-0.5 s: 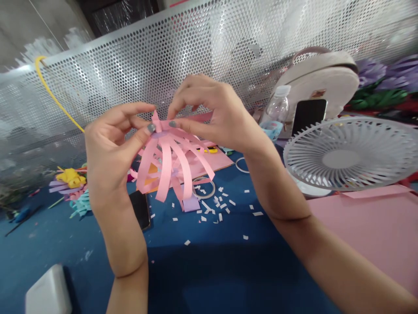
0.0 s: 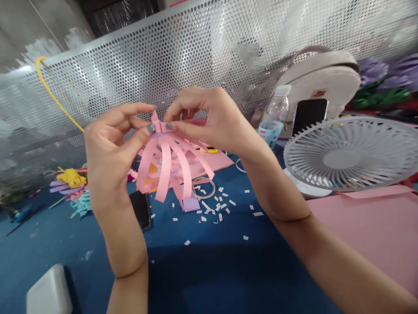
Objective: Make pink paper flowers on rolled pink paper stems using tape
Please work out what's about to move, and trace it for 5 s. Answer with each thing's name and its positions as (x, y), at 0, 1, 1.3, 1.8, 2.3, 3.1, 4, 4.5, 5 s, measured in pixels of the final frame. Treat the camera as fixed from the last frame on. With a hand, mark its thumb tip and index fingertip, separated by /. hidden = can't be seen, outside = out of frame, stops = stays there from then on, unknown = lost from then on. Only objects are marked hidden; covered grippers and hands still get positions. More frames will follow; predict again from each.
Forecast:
pink paper flower on rolled stem: (171, 161) (166, 161) (164, 160) (166, 161) (165, 156) (165, 157) (248, 268) (249, 268) (180, 155)
left hand: (158, 129)/(154, 108) (153, 130)/(153, 108) (153, 129)/(153, 109) (161, 129)/(156, 111) (154, 126)/(158, 108) (143, 121)/(155, 110) (194, 165)/(200, 163) (201, 226)/(209, 230) (173, 159)/(172, 156)
right hand: (170, 125)/(167, 130) (168, 116)/(167, 131) (165, 129)/(166, 130) (162, 131)/(165, 123) (172, 125)/(167, 124) (181, 130)/(171, 130) (174, 123)/(173, 132) (195, 103)/(189, 119) (219, 81)/(211, 83)

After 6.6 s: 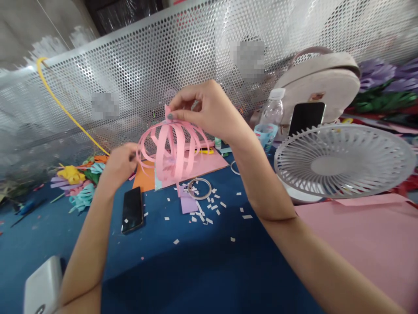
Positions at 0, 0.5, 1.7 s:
pink paper flower on rolled stem: (171, 150) (164, 151) (155, 156)
left hand: (149, 158)/(150, 153) (159, 124)/(152, 109) (156, 130)/(156, 112)
right hand: (171, 115)/(169, 118) (168, 119)/(167, 126) (174, 99)/(175, 103)

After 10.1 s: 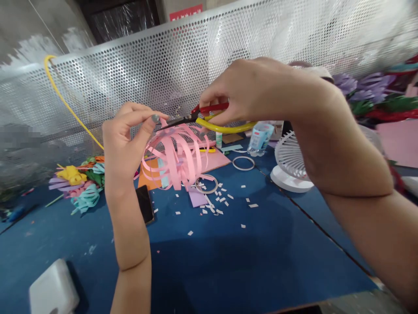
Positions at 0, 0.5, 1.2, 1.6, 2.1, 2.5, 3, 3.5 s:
pink paper flower on rolled stem: (176, 155) (173, 156) (172, 157) (172, 156) (172, 156) (168, 157) stops
red and yellow handled scissors: (201, 117) (196, 119) (193, 118) (195, 121) (192, 120) (189, 124) (190, 121) (189, 120)
right hand: (209, 116)/(215, 114) (202, 119)/(207, 113) (201, 119)/(207, 116) (204, 121)/(208, 118) (201, 120)/(207, 118) (193, 123)/(205, 122) (192, 123)/(205, 119) (189, 120)/(203, 117)

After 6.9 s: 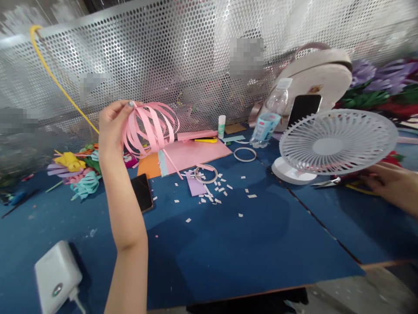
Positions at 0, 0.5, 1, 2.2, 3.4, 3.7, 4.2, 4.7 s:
pink paper flower on rolled stem: (151, 129) (151, 130) (159, 128) (181, 146) (195, 153) (196, 153) (196, 153) (181, 149)
left hand: (138, 102)/(138, 106) (136, 104)/(138, 105) (143, 100)/(147, 101) (193, 160)/(202, 164) (199, 173)/(200, 191) (199, 173)/(199, 191) (200, 174)/(199, 191) (192, 169)/(196, 184)

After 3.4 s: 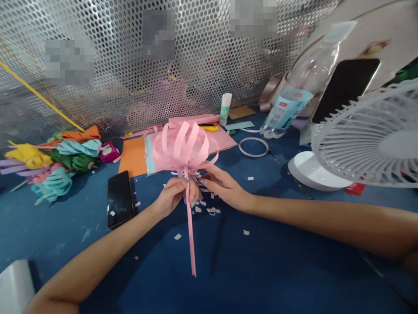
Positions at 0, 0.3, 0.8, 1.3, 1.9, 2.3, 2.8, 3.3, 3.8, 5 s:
pink paper flower on rolled stem: (185, 148) (186, 148) (187, 148) (165, 143) (167, 141) (161, 151) (164, 144) (163, 145) (162, 147) (140, 131)
left hand: (190, 178)/(191, 202) (190, 178)/(190, 202) (191, 179)/(190, 201) (180, 172)/(187, 191) (195, 183)/(198, 181) (199, 193)/(199, 194) (196, 195)/(195, 196) (196, 196)/(191, 197) (193, 193)/(186, 196) (165, 155)/(167, 172)
right hand: (201, 180)/(190, 169) (203, 181)/(192, 167) (204, 181)/(193, 171) (205, 178)/(202, 150) (204, 178)/(196, 171) (204, 179)/(196, 172) (205, 180)/(197, 173) (206, 180)/(197, 175) (205, 180)/(197, 175) (199, 184)/(199, 180)

